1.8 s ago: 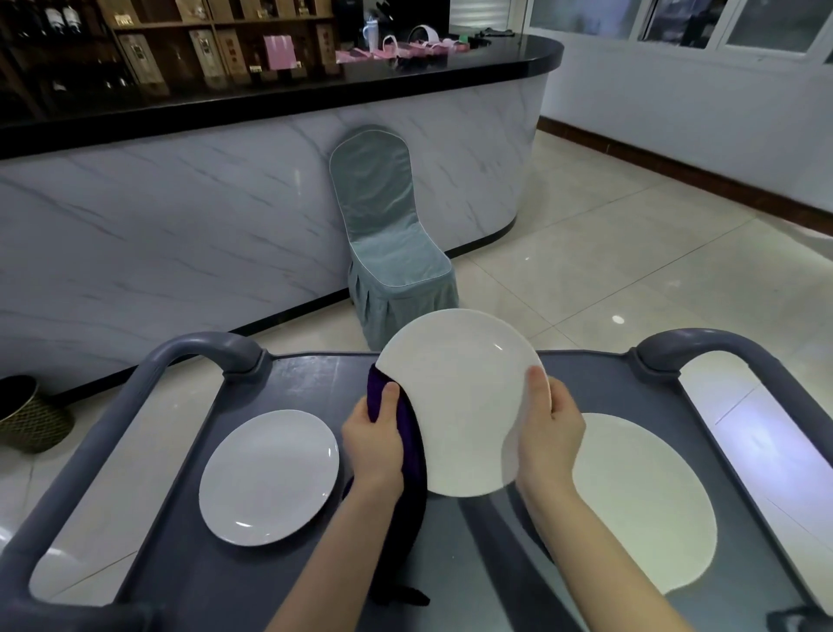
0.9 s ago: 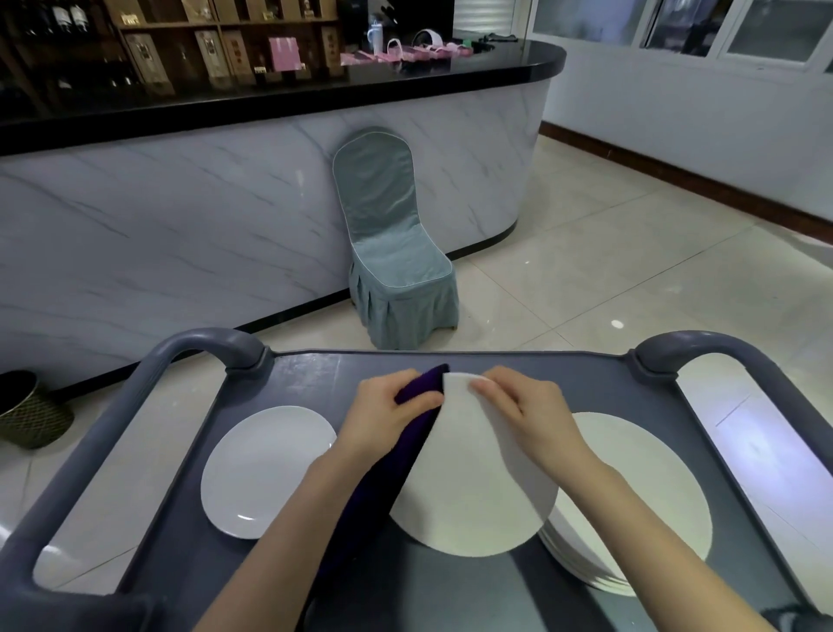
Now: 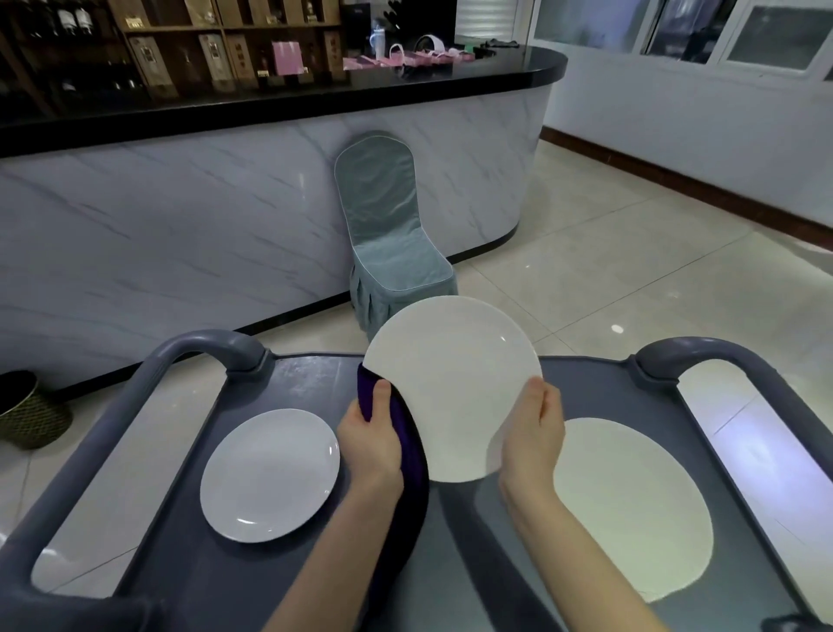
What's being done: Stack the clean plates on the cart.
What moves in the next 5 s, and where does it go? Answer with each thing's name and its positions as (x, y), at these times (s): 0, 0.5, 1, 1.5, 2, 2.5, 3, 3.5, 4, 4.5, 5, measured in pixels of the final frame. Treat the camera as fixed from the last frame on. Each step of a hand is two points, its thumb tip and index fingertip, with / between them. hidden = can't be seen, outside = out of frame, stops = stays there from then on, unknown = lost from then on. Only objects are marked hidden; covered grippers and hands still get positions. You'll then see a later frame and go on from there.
round white plate: (452, 388) (458, 462) (450, 404) (449, 383) (420, 384) (399, 376) (434, 389) (442, 416) (462, 428) (446, 401) (449, 358)
purple cloth: (410, 472) (376, 468) (362, 469) (406, 466) (354, 476) (375, 443) (370, 390) (374, 404) (383, 432) (378, 473) (354, 464)
left hand: (378, 380)/(393, 399) (418, 384)/(414, 397) (383, 360)/(387, 380) (385, 395)/(394, 398) (353, 369)/(361, 380) (357, 331)/(384, 336) (440, 368)/(440, 315) (420, 354)/(429, 312) (431, 392)/(443, 345) (395, 382)/(397, 336) (404, 440)/(396, 386)
right hand: (535, 380)/(513, 386) (448, 372)/(494, 393) (494, 345)/(498, 340) (522, 351)/(504, 382) (455, 461)/(436, 425) (432, 421)/(415, 396) (463, 384)/(445, 370) (467, 398)/(450, 386) (495, 407)/(474, 405) (492, 383)/(471, 379) (505, 349)/(488, 342)

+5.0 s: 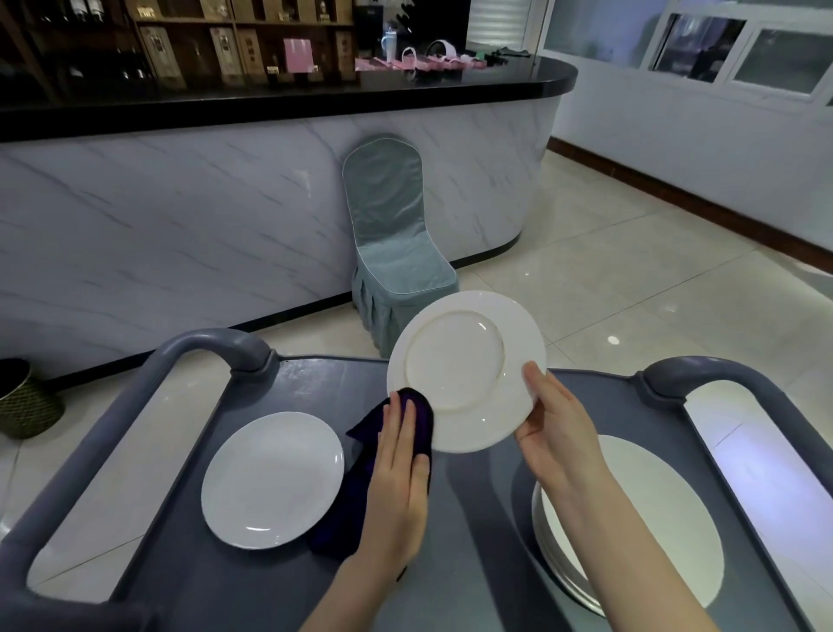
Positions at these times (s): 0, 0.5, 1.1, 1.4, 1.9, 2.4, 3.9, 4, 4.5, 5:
round white plate: (466, 371) (451, 382) (468, 404) (468, 430) (485, 418) (492, 416) (266, 472) (266, 472) (271, 476) (272, 478)
purple cloth: (364, 476) (387, 464) (385, 467) (378, 460) (387, 472) (400, 503) (396, 493) stops
left hand: (416, 453)/(411, 398) (471, 449)/(479, 394) (458, 437)/(467, 391) (437, 405)/(436, 361) (462, 435)/(460, 387) (440, 449)/(450, 436) (203, 492)/(207, 467) (201, 491)/(210, 465) (204, 496)/(207, 464) (352, 456)/(360, 441)
right hand: (523, 365)/(506, 357) (495, 394)/(475, 389) (514, 394)/(493, 391) (505, 406)/(485, 405) (525, 401)/(508, 409) (512, 409)/(499, 425) (329, 465)/(310, 453) (331, 467)/(312, 453) (339, 473)/(335, 473) (421, 453)/(424, 431)

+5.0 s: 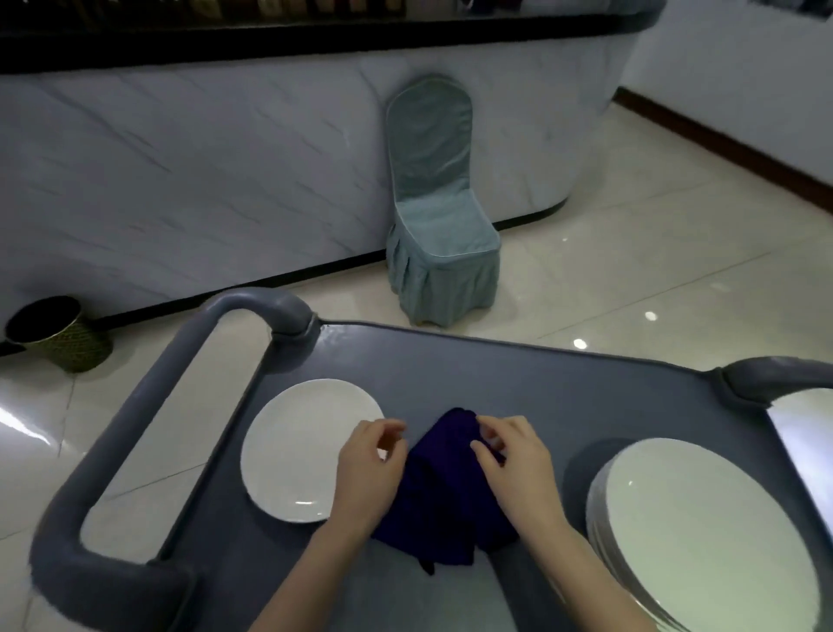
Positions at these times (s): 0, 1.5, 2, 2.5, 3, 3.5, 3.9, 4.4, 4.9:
purple cloth: (442, 489) (442, 489) (447, 481) (521, 451) (533, 505) (534, 502) (508, 496) (520, 512) (499, 495)
round white plate: (709, 541) (581, 481) (581, 497) (520, 480) (530, 441) (523, 428) (526, 426) (529, 429) (525, 445)
left hand: (399, 439)/(407, 424) (537, 453)/(562, 429) (479, 495)/(478, 487) (537, 479)/(544, 493) (539, 524)/(559, 485) (559, 529)/(593, 483) (533, 444)/(538, 387) (530, 438)/(536, 380) (534, 450)/(537, 391)
right hand: (473, 443)/(476, 419) (720, 486)/(706, 461) (701, 488)/(696, 475) (607, 451)/(592, 479) (631, 429)/(613, 441) (639, 427)/(620, 433) (638, 414)/(613, 428) (639, 410)/(633, 409) (613, 423)/(602, 425)

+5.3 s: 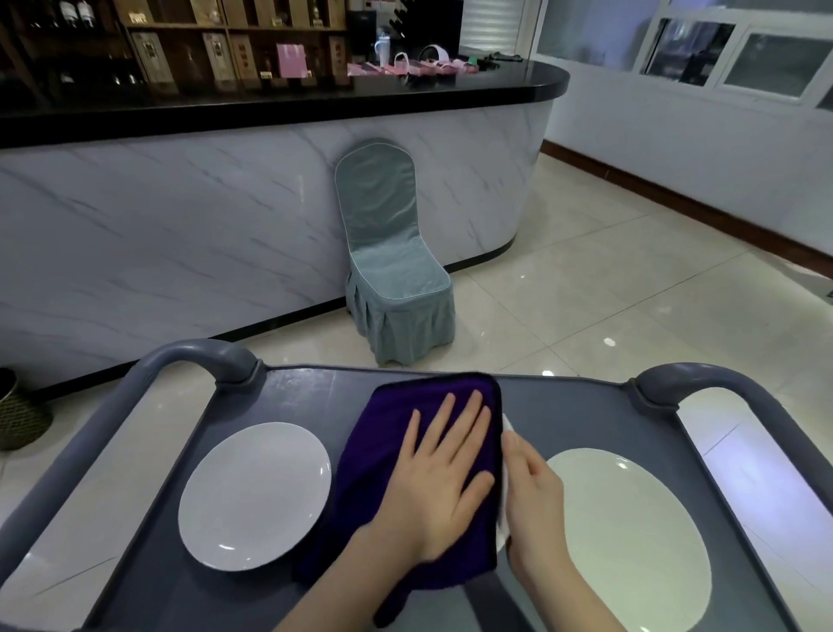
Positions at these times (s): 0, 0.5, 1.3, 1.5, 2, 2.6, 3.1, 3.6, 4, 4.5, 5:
purple cloth: (406, 482) (390, 490) (385, 502) (385, 504) (403, 503) (392, 500) (385, 504) (373, 490) (367, 500) (373, 504) (375, 518)
round white plate: (504, 476) (475, 467) (476, 488) (460, 464) (455, 427) (475, 475) (461, 476) (452, 427) (452, 444) (457, 444) (454, 463)
left hand: (484, 469)/(482, 408) (425, 399)/(429, 396) (429, 393)/(425, 410) (390, 399)/(392, 419) (379, 399)/(390, 415) (414, 401)/(418, 411) (396, 412)/(397, 430) (391, 369)/(394, 389) (386, 383)/(388, 400) (386, 389)/(387, 410) (380, 417)/(383, 440)
right hand: (505, 434)/(481, 428) (513, 404)/(497, 396) (498, 398)/(482, 397) (521, 405)/(504, 400) (535, 403)/(514, 403) (494, 384)/(514, 422) (498, 395)/(511, 436) (513, 362)/(525, 411) (482, 369)/(483, 374) (511, 376)/(514, 414) (496, 386)/(498, 421)

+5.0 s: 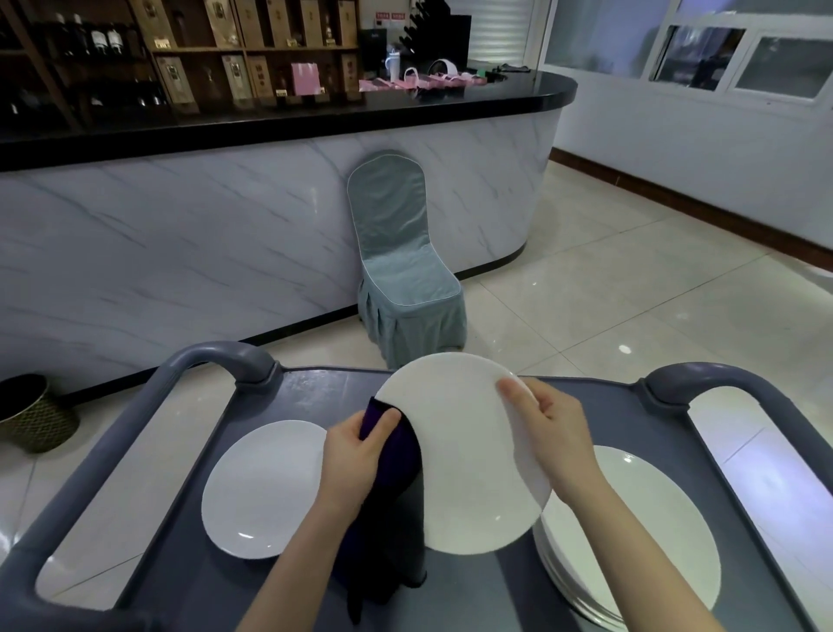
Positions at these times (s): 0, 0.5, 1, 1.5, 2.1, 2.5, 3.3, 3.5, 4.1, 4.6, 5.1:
purple cloth: (387, 502) (416, 501) (379, 484) (390, 503) (392, 498) (375, 493) (405, 502) (373, 489) (400, 461) (388, 426) (393, 438)
round white plate: (462, 452) (450, 396) (469, 467) (439, 429) (451, 434) (446, 428) (427, 396) (416, 391) (428, 387) (466, 424) (466, 435)
left hand: (391, 409)/(394, 431) (380, 401)/(396, 416) (433, 394)/(427, 410) (369, 401)/(377, 433) (377, 397)/(384, 428) (375, 383)/(376, 415) (363, 406)/(375, 423) (347, 384)/(357, 398) (389, 366)/(409, 358) (462, 409)/(475, 360) (454, 400)/(468, 357)
right hand: (502, 378)/(504, 412) (523, 383)/(500, 395) (449, 387)/(484, 410) (500, 391)/(493, 394) (498, 366)/(512, 413) (478, 365)/(478, 366) (482, 406)/(478, 397) (458, 453)/(473, 383) (441, 428)/(434, 453) (489, 385)/(470, 396) (494, 385)/(476, 417)

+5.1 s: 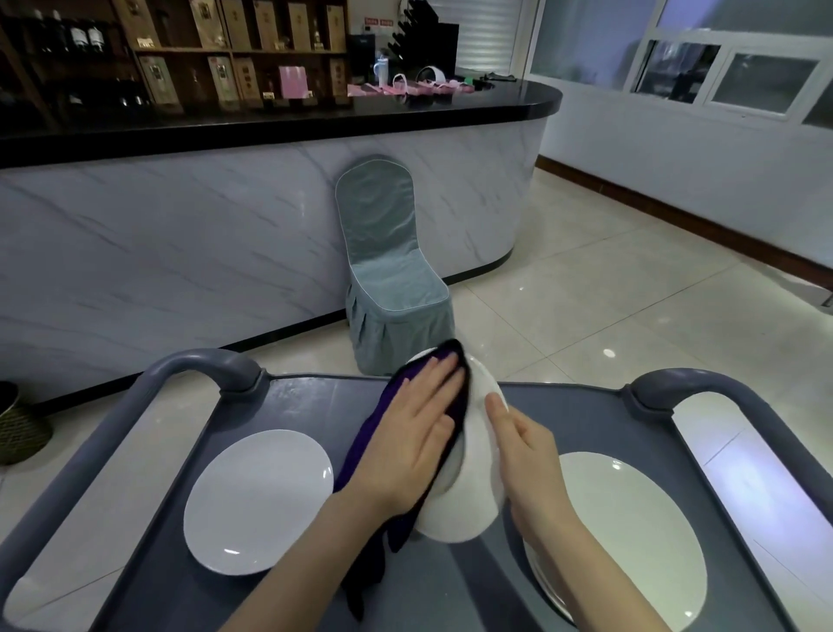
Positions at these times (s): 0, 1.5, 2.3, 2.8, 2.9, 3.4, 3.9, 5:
purple cloth: (384, 450) (359, 491) (352, 502) (383, 495) (378, 492) (394, 477) (393, 519) (403, 534)
round white plate: (458, 446) (471, 449) (475, 412) (461, 411) (458, 407) (456, 400) (481, 432) (464, 445)
left hand: (446, 410)/(460, 366) (407, 432)/(410, 385) (423, 480)/(421, 427) (465, 508)/(472, 450) (468, 482)/(474, 427) (469, 461)/(486, 406) (441, 481)/(450, 432) (433, 447)/(428, 405)
right hand: (486, 395)/(468, 427) (522, 391)/(514, 437) (543, 370)/(517, 389) (513, 390)/(488, 398) (499, 397)/(475, 400) (492, 404)/(463, 402) (522, 408)/(496, 418) (485, 422)/(477, 450)

